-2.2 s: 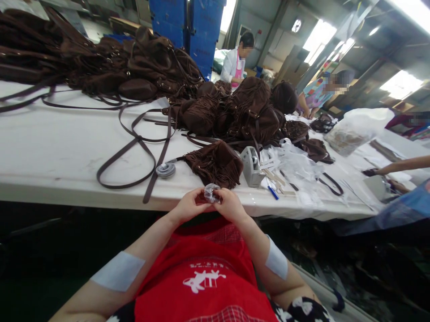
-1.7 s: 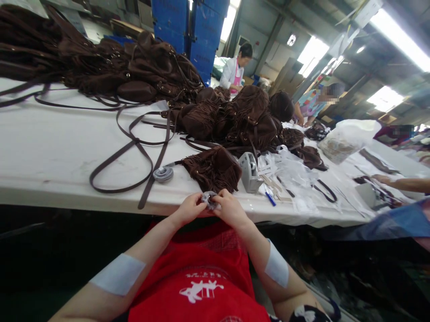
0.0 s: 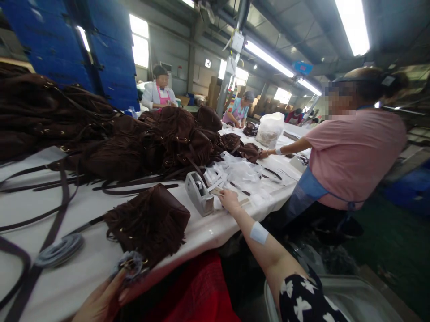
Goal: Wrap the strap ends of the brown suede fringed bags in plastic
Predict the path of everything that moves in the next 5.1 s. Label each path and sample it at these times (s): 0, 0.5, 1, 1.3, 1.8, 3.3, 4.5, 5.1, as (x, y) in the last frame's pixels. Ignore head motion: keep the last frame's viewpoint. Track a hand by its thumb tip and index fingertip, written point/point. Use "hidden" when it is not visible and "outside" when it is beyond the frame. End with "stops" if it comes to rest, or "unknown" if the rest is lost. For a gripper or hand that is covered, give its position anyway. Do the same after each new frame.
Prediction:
plastic-wrapped coiled strap end: (131, 266) (130, 264) (131, 267) (128, 269) (122, 280) (111, 289) (99, 297) (110, 296)
beige paper strip: hidden (219, 187) (218, 197) (155, 285) (142, 309) hidden hidden hidden
left hand: (128, 271)/(132, 267) (130, 267)/(137, 263) (131, 269)/(135, 266) (125, 273)/(129, 274) (121, 278)/(125, 285) (98, 289)/(112, 281) (96, 288)/(98, 284) (112, 308)/(115, 297)
right hand: (221, 196)/(220, 194) (227, 194)/(227, 193) (222, 206)/(224, 209) (158, 296)/(167, 295) (144, 318)/(144, 317) (120, 290)/(124, 295) (104, 321)/(104, 309) (118, 304)/(115, 302)

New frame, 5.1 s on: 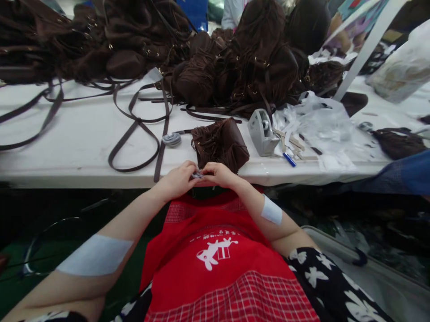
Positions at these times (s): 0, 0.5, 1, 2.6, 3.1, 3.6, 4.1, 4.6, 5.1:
plastic-wrapped coiled strap end: (198, 174) (206, 172) (206, 165) (217, 165) (216, 166) stops
beige paper strip: hidden hidden hidden hidden (305, 153) (318, 158) (289, 154) (229, 170) (223, 174)
left hand: (199, 179)/(200, 176) (201, 179)/(206, 175) (208, 163)/(209, 164) (219, 164)/(216, 162) unknown
right hand: (201, 180)/(200, 178) (208, 179)/(207, 177) (217, 163)/(215, 154) (229, 164)/(230, 159) (314, 161)/(309, 155) (322, 166)/(322, 167) (288, 167)/(285, 174) (232, 181)/(235, 187) (229, 178)/(229, 185)

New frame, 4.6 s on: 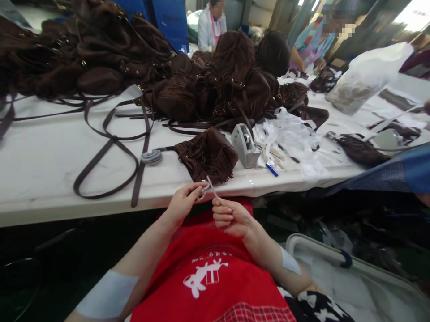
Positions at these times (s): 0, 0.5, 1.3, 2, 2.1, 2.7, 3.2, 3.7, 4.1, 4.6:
plastic-wrapped coiled strap end: (204, 188) (202, 187) (199, 187) (196, 188) (196, 187) (194, 187) (192, 187) (186, 189) (182, 182) (184, 188)
beige paper strip: (213, 189) (208, 193) (206, 200) (202, 197) (202, 197) (190, 182) (187, 181) (183, 180) (180, 179) hidden
left hand: (206, 188)/(207, 186) (203, 188)/(205, 188) (195, 187)/(198, 183) (196, 193)/(197, 183) (195, 193)/(197, 182) (192, 193)/(186, 178) (191, 192)/(191, 181) (191, 189)/(193, 181) (186, 185)/(183, 172) (188, 188)/(192, 189)
right hand: (217, 200)/(221, 206) (213, 197)/(215, 204) (211, 200)/(211, 205) (205, 194)/(202, 199) (206, 195)/(203, 199) (196, 193)/(198, 196) (191, 189)/(194, 197) (191, 187)/(185, 188) (181, 182)/(183, 176) (183, 183)/(183, 183)

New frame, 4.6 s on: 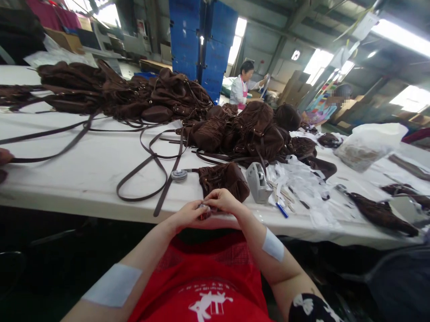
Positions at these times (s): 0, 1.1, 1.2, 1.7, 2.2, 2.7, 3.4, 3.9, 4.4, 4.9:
plastic-wrapped coiled strap end: (205, 208) (199, 207) (203, 206) (209, 205) (211, 205) (211, 206) (213, 208) stops
beige paper strip: hidden hidden hidden (207, 205) (207, 205) (207, 206) (211, 209) (213, 210) (213, 208) (215, 211)
left hand: (210, 209)/(210, 210) (209, 206)/(211, 204) (209, 205)/(212, 202) (211, 206)/(212, 201) (212, 206)/(212, 201) (212, 206)/(212, 201) (213, 211)/(215, 202) (212, 212)/(215, 202) (214, 211)/(216, 203) (214, 208)/(218, 205)
right hand: (205, 203)/(204, 203) (209, 210)/(201, 207) (211, 211)/(203, 204) (263, 183)/(260, 181) (269, 184)/(268, 188) (271, 195)/(270, 198) (234, 206)/(233, 209) (219, 213)/(217, 219) (215, 212)/(216, 221) (212, 215)/(212, 219)

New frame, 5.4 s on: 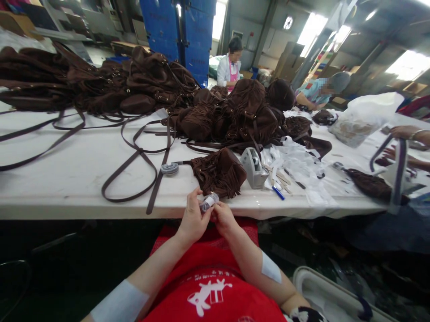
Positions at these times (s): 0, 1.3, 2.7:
plastic-wrapped coiled strap end: (209, 202) (199, 206) (199, 206)
beige paper strip: (209, 201) (197, 208) (197, 208)
left hand: (209, 207)/(201, 188) (180, 205)/(176, 194) (183, 187)/(179, 177)
right hand: (209, 206)/(211, 208) (211, 207)/(210, 215) (225, 186)/(225, 187)

